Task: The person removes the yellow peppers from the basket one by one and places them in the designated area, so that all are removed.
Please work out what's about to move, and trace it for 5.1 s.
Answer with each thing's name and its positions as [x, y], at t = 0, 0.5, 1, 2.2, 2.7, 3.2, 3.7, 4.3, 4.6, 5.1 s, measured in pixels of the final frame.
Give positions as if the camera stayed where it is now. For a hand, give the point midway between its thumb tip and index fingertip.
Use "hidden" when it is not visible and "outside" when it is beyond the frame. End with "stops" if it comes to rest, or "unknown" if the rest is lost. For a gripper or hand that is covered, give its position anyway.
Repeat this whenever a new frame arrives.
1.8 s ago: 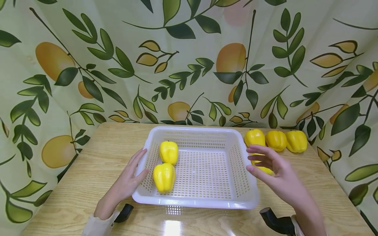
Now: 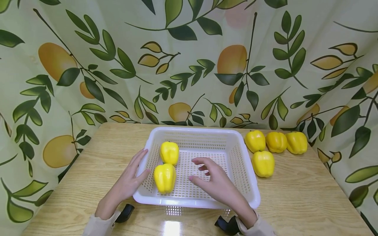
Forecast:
right hand: [191, 170] [179, 172] [172, 176] [169, 163] [169, 162] [166, 166] [167, 169] [167, 176] stops

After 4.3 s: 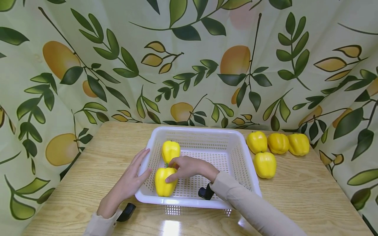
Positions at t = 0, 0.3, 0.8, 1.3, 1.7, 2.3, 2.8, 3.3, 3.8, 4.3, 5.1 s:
yellow bell pepper: [166, 182] [165, 182] [166, 178] [166, 179] [168, 176] [169, 169] [178, 160] [189, 158] [198, 155] [210, 154] [235, 152]
right hand: [169, 176] [167, 178] [167, 176] [168, 178] [167, 176] [168, 170] [177, 159] [187, 158] [196, 154] [209, 151] [236, 149]

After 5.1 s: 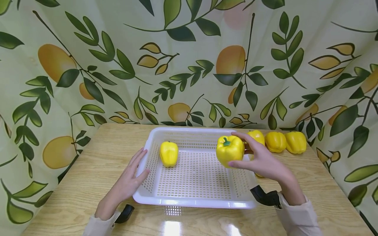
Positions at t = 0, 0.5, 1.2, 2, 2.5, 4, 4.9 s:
yellow bell pepper: [230, 151] [244, 151] [259, 152] [276, 151] [284, 152] [289, 160] [287, 164]
right hand: [232, 149] [247, 148] [264, 148] [285, 147] [291, 147] [297, 154] [294, 156]

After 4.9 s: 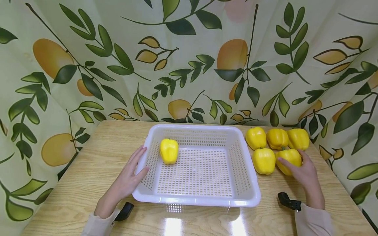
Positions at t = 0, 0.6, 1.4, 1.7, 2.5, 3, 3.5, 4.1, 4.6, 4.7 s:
right hand: [296, 154] [297, 156] [296, 155] [298, 155] [302, 150] [294, 146] [287, 143] [276, 138] [256, 129] [250, 127]

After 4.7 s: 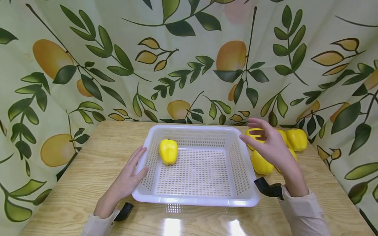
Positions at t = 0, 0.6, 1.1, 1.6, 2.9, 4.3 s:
right hand: [248, 128] [218, 128] [204, 130] [191, 132] [172, 141] [171, 153]

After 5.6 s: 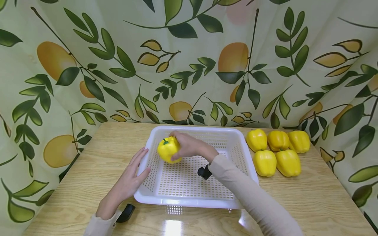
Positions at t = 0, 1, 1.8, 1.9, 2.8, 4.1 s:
yellow bell pepper: [169, 150] [181, 141] [196, 136] [198, 136] [220, 137] [255, 141]
right hand: [171, 149] [182, 140] [197, 133] [200, 133] [222, 134] [260, 136]

